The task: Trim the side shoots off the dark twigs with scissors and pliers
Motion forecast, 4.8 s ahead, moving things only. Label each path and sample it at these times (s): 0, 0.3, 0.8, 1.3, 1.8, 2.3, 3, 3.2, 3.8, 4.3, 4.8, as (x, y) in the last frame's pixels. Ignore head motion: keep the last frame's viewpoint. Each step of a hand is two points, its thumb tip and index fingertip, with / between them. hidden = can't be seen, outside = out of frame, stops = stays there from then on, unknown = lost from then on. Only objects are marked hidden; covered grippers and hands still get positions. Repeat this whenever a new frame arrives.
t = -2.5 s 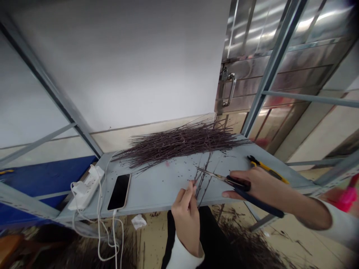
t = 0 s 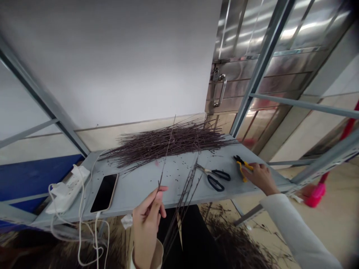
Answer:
yellow-handled pliers: (245, 167) (244, 167) (267, 175) (242, 184) (184, 205) (186, 198) (183, 205) hidden (187, 213) (192, 199) (187, 218)
thin dark twig: (162, 175) (170, 175) (173, 176) (174, 182) (178, 191) (176, 192) (174, 189) (178, 191) (180, 197) (177, 190) (182, 192)
left hand: (161, 194)/(165, 191) (169, 194)/(173, 192) (170, 194)/(176, 192) (172, 194)/(178, 194) (175, 199)/(183, 200) (175, 201)/(182, 206) (172, 194)/(180, 203) (173, 194)/(179, 205) (177, 197)/(183, 210) (172, 194)/(179, 203) (176, 195)/(182, 205)
right hand: (243, 168)/(247, 169) (238, 171)/(248, 174) (256, 173)/(245, 173) unknown

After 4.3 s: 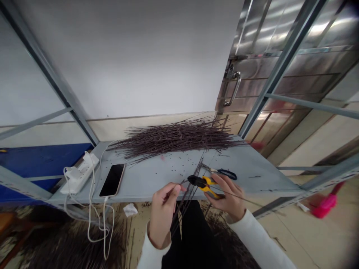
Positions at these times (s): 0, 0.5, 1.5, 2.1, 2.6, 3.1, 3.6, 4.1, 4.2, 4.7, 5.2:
yellow-handled pliers: (206, 185) (209, 196) (210, 185) (195, 196) (198, 196) (210, 189) (290, 200) (248, 164) (239, 163) stops
thin dark twig: (185, 182) (189, 184) (188, 184) (183, 177) (186, 178) (189, 184) (173, 173) (173, 173) (176, 173) (177, 170) (182, 177)
left hand: (179, 184)/(185, 194) (183, 186)/(188, 196) (186, 186)/(189, 199) (181, 178)/(181, 190) (186, 181)/(186, 193) (184, 185)/(184, 199) (175, 177)/(175, 189) (174, 175)/(175, 185) (177, 176)/(177, 185) (179, 173)/(179, 181) (190, 185)/(186, 180)
right hand: (206, 188)/(206, 178) (206, 207)/(203, 200) (210, 185)/(213, 177) (190, 209)/(187, 204) (200, 207)/(192, 205) (211, 196)/(209, 183) (271, 197)/(263, 189) (239, 170)/(247, 168) (234, 167)/(241, 165) (209, 231)/(201, 227) (215, 253)/(210, 252)

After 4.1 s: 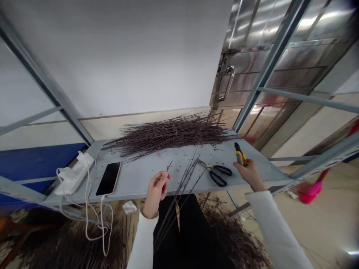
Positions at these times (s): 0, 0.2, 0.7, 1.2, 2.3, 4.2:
yellow-handled pliers: (241, 157) (233, 157) stops
thin dark twig: (168, 169) (171, 169) (172, 165) (178, 173) hidden hidden
forked dark twig: hidden hidden hidden hidden (180, 168) (190, 152)
left hand: (169, 171)/(171, 181) (172, 171)/(172, 180) (174, 169)/(175, 177) (185, 180)/(181, 175) (179, 182)/(176, 184) (186, 159)/(186, 162)
right hand: (233, 163)/(240, 161) (228, 161)/(234, 158) (205, 222)/(198, 219) (211, 242)/(206, 242) (214, 174)/(214, 168) unknown

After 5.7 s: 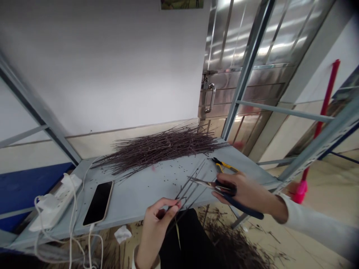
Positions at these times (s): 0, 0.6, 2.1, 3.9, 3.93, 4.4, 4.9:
dark-handled scissors: (222, 188) hidden hidden (210, 193) (208, 189) (207, 178) (207, 178)
forked dark twig: (185, 190) (181, 195) (184, 196) (171, 189) (171, 189) (162, 189) (162, 184)
left hand: (178, 204)/(178, 206) (178, 209)/(181, 206) (180, 204)/(182, 204) (167, 203)/(168, 200) (166, 203)/(167, 200) (158, 205)/(160, 199) (158, 201)/(160, 196)
right hand: (214, 192)/(227, 193) (211, 201)/(227, 196) (202, 196)/(215, 190) (210, 191)/(213, 190) (208, 189)/(211, 187) (219, 170)/(221, 164) unknown

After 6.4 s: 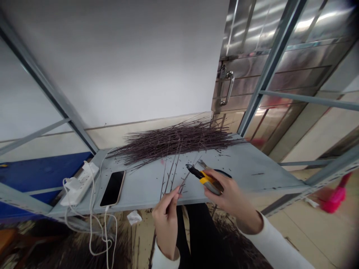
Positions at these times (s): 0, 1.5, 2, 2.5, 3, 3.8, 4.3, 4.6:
yellow-handled pliers: (205, 180) (212, 181) (211, 178) (203, 189) (206, 208) (205, 184) (208, 200) (211, 195)
forked dark twig: (183, 183) (191, 187) (197, 184) (183, 183) (182, 188) (177, 183) (187, 192) (189, 189)
left hand: (176, 195)/(180, 188) (185, 195)/(192, 199) (195, 196)/(200, 198) (178, 186)/(181, 187) (182, 186)/(185, 189) (173, 186)/(176, 190) (181, 191)/(182, 198) (185, 192)/(185, 198)
right hand: (207, 186)/(201, 175) (209, 189)/(208, 178) (207, 180)/(210, 172) (201, 200)/(200, 192) (204, 221)/(197, 208) (209, 192)/(204, 182) (207, 215)/(209, 208) (210, 204)/(207, 196)

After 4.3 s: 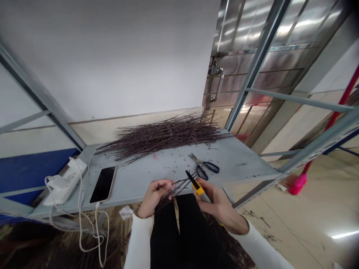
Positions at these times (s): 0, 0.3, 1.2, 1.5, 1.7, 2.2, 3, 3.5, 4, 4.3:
yellow-handled pliers: (198, 188) (201, 184) (200, 190) (212, 220) (209, 201) (208, 176) (217, 198) (219, 202) (209, 180) (205, 172)
forked dark twig: (178, 183) (180, 180) (176, 181) (182, 190) (179, 183) (188, 181) (186, 190) (192, 191) (192, 182) (195, 184)
left hand: (173, 182)/(174, 189) (177, 183)/(177, 189) (171, 181)/(172, 184) (177, 184)/(180, 188) (176, 183)/(179, 188) (183, 185)/(187, 192) (181, 187)/(182, 195) (187, 188)/(188, 196) (187, 195)/(190, 194) (197, 198)/(199, 202)
right hand: (197, 202)/(199, 196) (200, 193)/(198, 185) (198, 205)/(200, 199) (226, 248)/(212, 229) (207, 220)/(204, 209) (204, 183)/(206, 174) (217, 211)/(213, 201) (223, 227)/(216, 211) (204, 184)/(207, 178) (200, 176)/(204, 171)

